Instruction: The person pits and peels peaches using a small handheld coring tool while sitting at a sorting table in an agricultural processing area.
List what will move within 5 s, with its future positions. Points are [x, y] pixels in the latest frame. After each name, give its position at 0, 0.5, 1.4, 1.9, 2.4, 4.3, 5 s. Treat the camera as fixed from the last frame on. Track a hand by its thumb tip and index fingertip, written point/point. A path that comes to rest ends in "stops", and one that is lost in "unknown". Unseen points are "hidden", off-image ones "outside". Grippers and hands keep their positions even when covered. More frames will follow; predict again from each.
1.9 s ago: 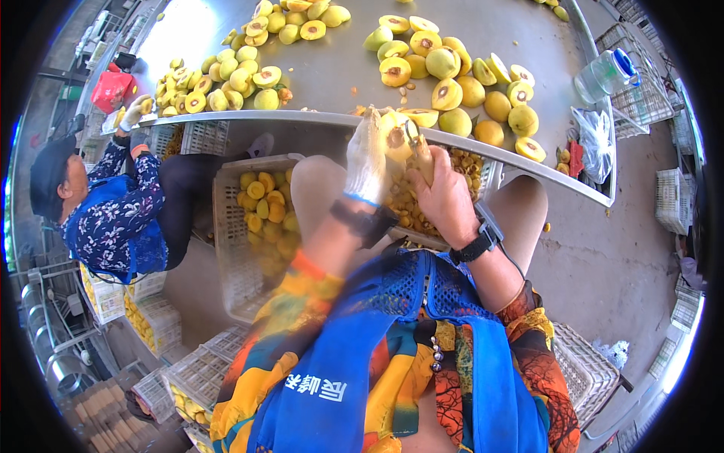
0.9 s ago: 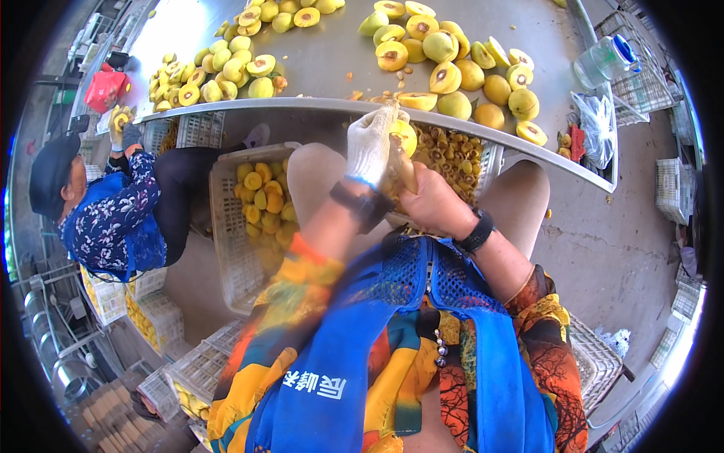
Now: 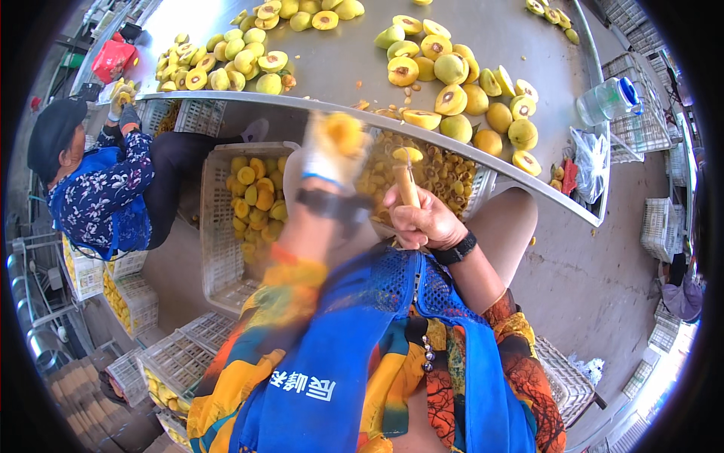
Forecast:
wooden-handled coring tool: [406, 185] [412, 199] [441, 141] [421, 174] [410, 175] [415, 182] [407, 184]
yellow peach half: [421, 119] [432, 117] [400, 152] [416, 148] [404, 149] [400, 154] [412, 155]
left hand: [327, 111]/[347, 119] [438, 129]/[419, 116] [389, 130]/[399, 126] [397, 136]/[407, 127] [392, 128]/[402, 126] [349, 110]/[403, 124] [404, 127]/[410, 132]
right hand: [400, 216]/[390, 202] [410, 213]/[419, 202] [427, 156]/[442, 143] [411, 195]/[426, 191] [405, 199]/[413, 186] [401, 212]/[399, 203] [396, 212]/[394, 205]

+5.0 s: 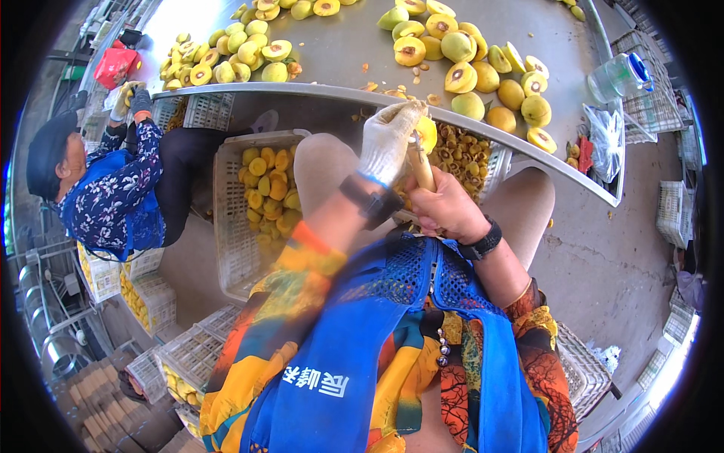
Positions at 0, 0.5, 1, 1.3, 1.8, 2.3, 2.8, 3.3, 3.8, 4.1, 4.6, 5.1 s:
wooden-handled coring tool: [421, 164] [420, 173] [408, 186] [411, 183] [469, 135] [426, 142] [413, 162] [411, 175] [425, 167] [492, 162] [469, 118] [434, 148]
yellow peach half: [424, 134] [424, 137] [294, 136] hidden hidden hidden hidden hidden hidden hidden hidden hidden
yellow peach half: [409, 51] [409, 51] [409, 51] [409, 51] [440, 73] [405, 119] [414, 131] [385, 127] hidden hidden hidden hidden
yellow peach half: [460, 77] [460, 77] [460, 77] [460, 77] [460, 77] [460, 77] [460, 77] [460, 77] [460, 77] [468, 78] [439, 111] [429, 117]
left hand: [415, 105]/[422, 111] [423, 111]/[425, 116] [286, 110]/[293, 113] [363, 61]/[354, 46] [443, 64]/[433, 48] [384, 93]/[406, 96] [407, 105]/[415, 113] [357, 94]/[380, 107] [445, 70]/[418, 58] [478, 82]/[470, 77] [425, 100]/[428, 83] [411, 94]/[426, 97]
right hand: [411, 193]/[408, 186] [411, 201]/[407, 192] [409, 203]/[411, 192] [407, 201]/[416, 190] [449, 147]/[460, 132] [415, 161]/[431, 148] [410, 184]/[420, 175] [406, 203]/[400, 197] [422, 187]/[435, 178] [475, 168]/[482, 156] [444, 125]/[445, 120] [429, 172]/[443, 164]

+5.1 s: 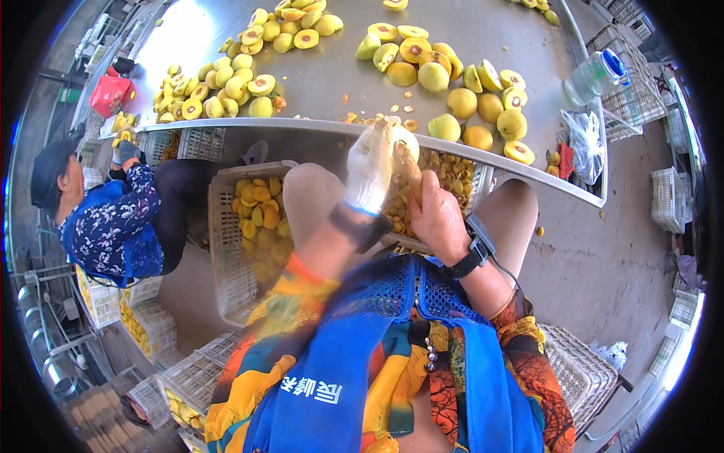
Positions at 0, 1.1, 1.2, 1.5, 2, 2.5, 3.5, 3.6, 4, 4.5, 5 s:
wooden-handled coring tool: [411, 172] [403, 203] [404, 202] [405, 199] [403, 202] [410, 198] [471, 196] [464, 178] [432, 161] [410, 193] [417, 192]
yellow peach half: [403, 144] [404, 171] [405, 170] [411, 169] [412, 169] [291, 156] hidden hidden hidden hidden hidden
greenish peach half: [443, 128] [443, 128] [443, 128] [443, 128] [443, 128] [443, 128] [418, 118] [408, 140] [403, 171] [395, 171] [411, 164]
left hand: [385, 124]/[400, 124] [396, 144]/[401, 145] [394, 143]/[399, 144] [404, 143]/[410, 144] [415, 146]/[417, 148] [265, 142]/[294, 144] [434, 115]/[427, 108] [409, 150]/[408, 108] [380, 139]/[404, 143] [377, 132]/[403, 151] [399, 127]/[415, 140]
right hand: [408, 195]/[421, 187] [391, 223]/[395, 216] [391, 224]/[394, 217] [394, 226]/[396, 219] [394, 230]/[395, 224] [396, 226]/[397, 222] [450, 211]/[460, 193] [446, 192]/[459, 168] [412, 174]/[422, 166] [412, 217]/[424, 207] [406, 211]/[409, 209]

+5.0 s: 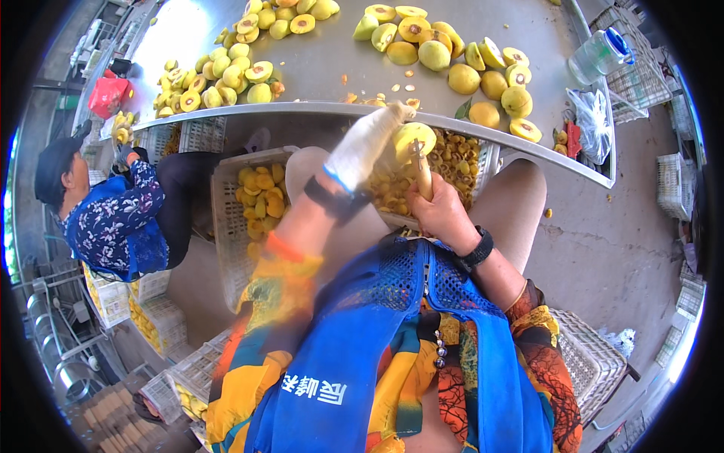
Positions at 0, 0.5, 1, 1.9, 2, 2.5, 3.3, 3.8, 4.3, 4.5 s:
wooden-handled coring tool: [422, 171] [414, 178] [410, 172] [409, 162] [407, 165] [409, 176] [430, 174] [427, 187] [435, 158] [438, 150]
greenish peach half: [414, 142] [420, 149] [414, 143] [413, 133] [392, 122] hidden hidden hidden hidden hidden
yellow-green peach half: [384, 35] [384, 35] [384, 35] [384, 35] [384, 35] [384, 35] [349, 136] [410, 190] [402, 164] [407, 166]
left hand: [400, 103]/[418, 117] [413, 123]/[417, 126] [417, 119]/[424, 122] [399, 105]/[412, 112] [378, 95]/[394, 104] [319, 72]/[305, 64] [337, 113]/[354, 118] [412, 165]/[414, 163] [375, 135]/[400, 143] [381, 126]/[405, 135]
right hand: [412, 191]/[414, 188] [402, 203]/[404, 199] [399, 200]/[400, 192] [399, 196]/[398, 189] [394, 190]/[395, 185] [406, 197]/[420, 194] [423, 201]/[418, 196] [419, 204]/[428, 194] [419, 177]/[429, 166] [416, 162]/[414, 159]

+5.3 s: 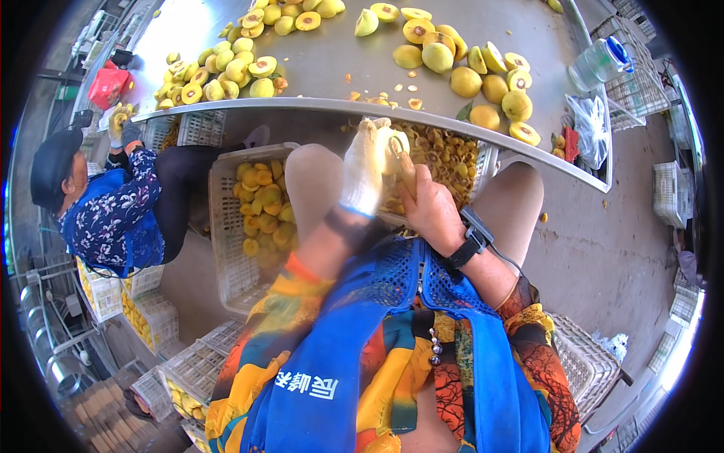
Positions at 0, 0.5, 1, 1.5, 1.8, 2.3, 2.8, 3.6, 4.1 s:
wooden-handled coring tool: [405, 168] [401, 175] [391, 168] [391, 169] [393, 170] [389, 170] [393, 180] [399, 186] [395, 188]
yellow-green peach half: [394, 147] [388, 159] [388, 155] [389, 154] [401, 138] [396, 147] [398, 153] [402, 159] [390, 160]
left hand: [365, 125]/[395, 125] [386, 134]/[398, 136] [385, 130]/[396, 135] [386, 132]/[395, 135] [400, 130]/[400, 120] [386, 119]/[390, 124] [400, 126]/[402, 134] [406, 140]/[409, 139] [393, 136]/[396, 141]
right hand: [402, 190]/[415, 179] [407, 202]/[415, 187] [399, 200]/[408, 186] [396, 199]/[404, 183] [388, 186]/[394, 181] [380, 190]/[395, 183] [385, 198]/[398, 191] [387, 202]/[388, 203] [386, 209]/[386, 206]

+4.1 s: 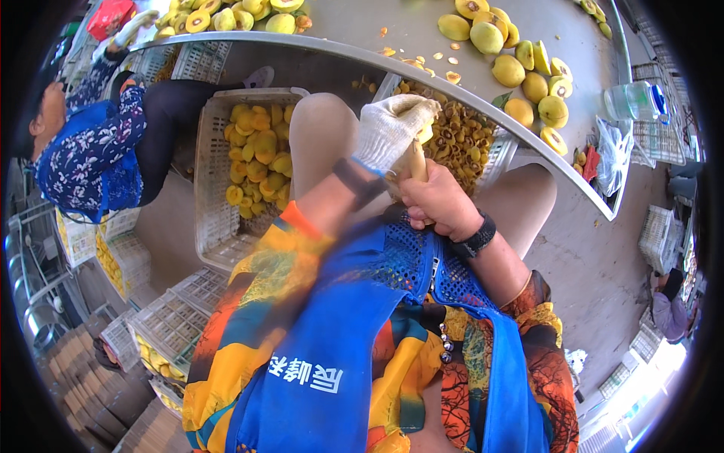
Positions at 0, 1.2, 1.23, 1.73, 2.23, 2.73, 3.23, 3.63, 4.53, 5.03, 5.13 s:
wooden-handled coring tool: [417, 162] [422, 175] [422, 172] [418, 156] [412, 158] [419, 164] [425, 151] [436, 164] [510, 141] [465, 112] [471, 118]
yellow-green peach half: [423, 131] [431, 144] [430, 143] [422, 128] [424, 130] [433, 136] [414, 117] [266, 141] hidden hidden hidden
pale green peach half: [486, 37] [486, 37] [486, 37] [486, 37] [486, 37] [486, 37] [486, 37] [486, 37] [469, 54] [439, 103] [437, 107]
left hand: [428, 105]/[428, 111] [435, 113]/[437, 120] [433, 112]/[437, 119] [423, 98]/[427, 108] [418, 98]/[424, 104] [431, 104]/[442, 113] [399, 87]/[415, 102] [270, 107]/[270, 105] [480, 19]/[486, 47] [428, 62]/[450, 78] [425, 59]/[451, 81]
right hand: [403, 182]/[403, 178] [408, 196]/[412, 194] [411, 194]/[414, 191] [409, 185]/[407, 180] [397, 187]/[399, 177] [403, 187]/[403, 180] [410, 177]/[412, 174] [421, 183]/[429, 168] [489, 150]/[506, 133] [443, 125]/[452, 119] [449, 128]/[461, 121]

